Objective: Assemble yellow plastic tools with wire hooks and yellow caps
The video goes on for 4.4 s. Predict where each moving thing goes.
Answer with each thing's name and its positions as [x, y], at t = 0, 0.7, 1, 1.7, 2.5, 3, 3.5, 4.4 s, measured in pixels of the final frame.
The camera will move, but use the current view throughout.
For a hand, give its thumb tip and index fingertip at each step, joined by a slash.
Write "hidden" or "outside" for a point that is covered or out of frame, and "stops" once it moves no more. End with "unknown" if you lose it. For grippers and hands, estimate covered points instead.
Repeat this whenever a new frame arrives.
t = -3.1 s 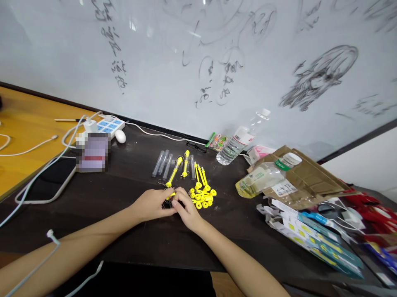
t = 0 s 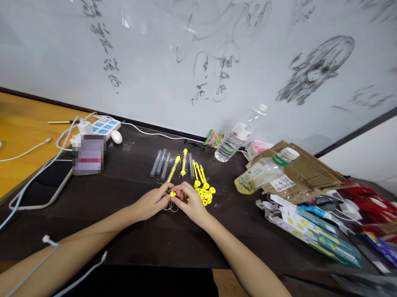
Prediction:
yellow plastic rod: [172, 195] [163, 181] [154, 190] [171, 185] [203, 176] [201, 173] stops
yellow capped tool with clear tube: [174, 169] [174, 169] [174, 169] [174, 169] [174, 169] [174, 169] [173, 170] [170, 191]
left hand: [170, 195]/[176, 194] [164, 180]/[165, 188] [157, 174]/[159, 180] [163, 177]/[160, 178] [166, 186]/[169, 188] [165, 185]/[168, 188] [162, 183]/[164, 186] [165, 186]/[167, 175]
right hand: [172, 199]/[171, 193] [185, 186]/[186, 185] [183, 190]/[183, 190] [176, 194]/[173, 180] [202, 168]/[206, 174] [204, 163]/[203, 169] [169, 169]/[174, 169] [166, 202]/[175, 208]

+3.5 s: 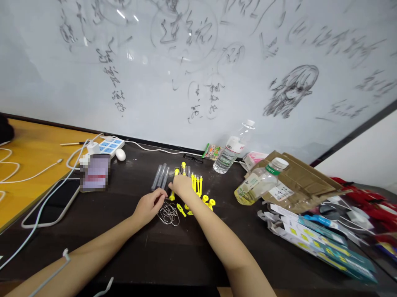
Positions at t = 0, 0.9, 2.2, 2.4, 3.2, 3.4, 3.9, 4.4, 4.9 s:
yellow capped tool with clear tube: [174, 183] [170, 202] [169, 212] [169, 213] [169, 213] [169, 212] [170, 217] stops
left hand: [164, 196]/[166, 199] [167, 199]/[168, 189] [175, 218]/[177, 211] [175, 217]/[177, 213] [175, 214]/[177, 214] [176, 214]/[177, 214] [176, 219]/[178, 220] stops
right hand: [171, 183]/[175, 182] [168, 215]/[177, 221] [179, 201]/[183, 214] [179, 202]/[183, 215] [179, 203]/[180, 212] [178, 202]/[182, 213] [181, 214]/[182, 218] [183, 215]/[181, 214] [182, 216]/[181, 212]

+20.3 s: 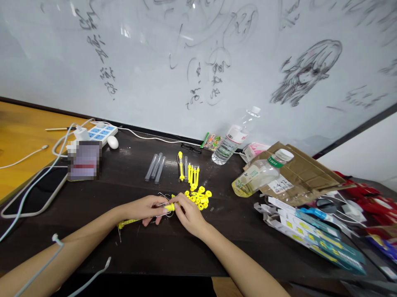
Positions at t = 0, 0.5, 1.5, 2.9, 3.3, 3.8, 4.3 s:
right hand: [176, 205]/[169, 205] [178, 206]/[173, 201] [179, 203]/[178, 199] [171, 210]/[169, 207] [172, 211]/[170, 202] [169, 209]/[175, 206] [169, 209]/[177, 210]

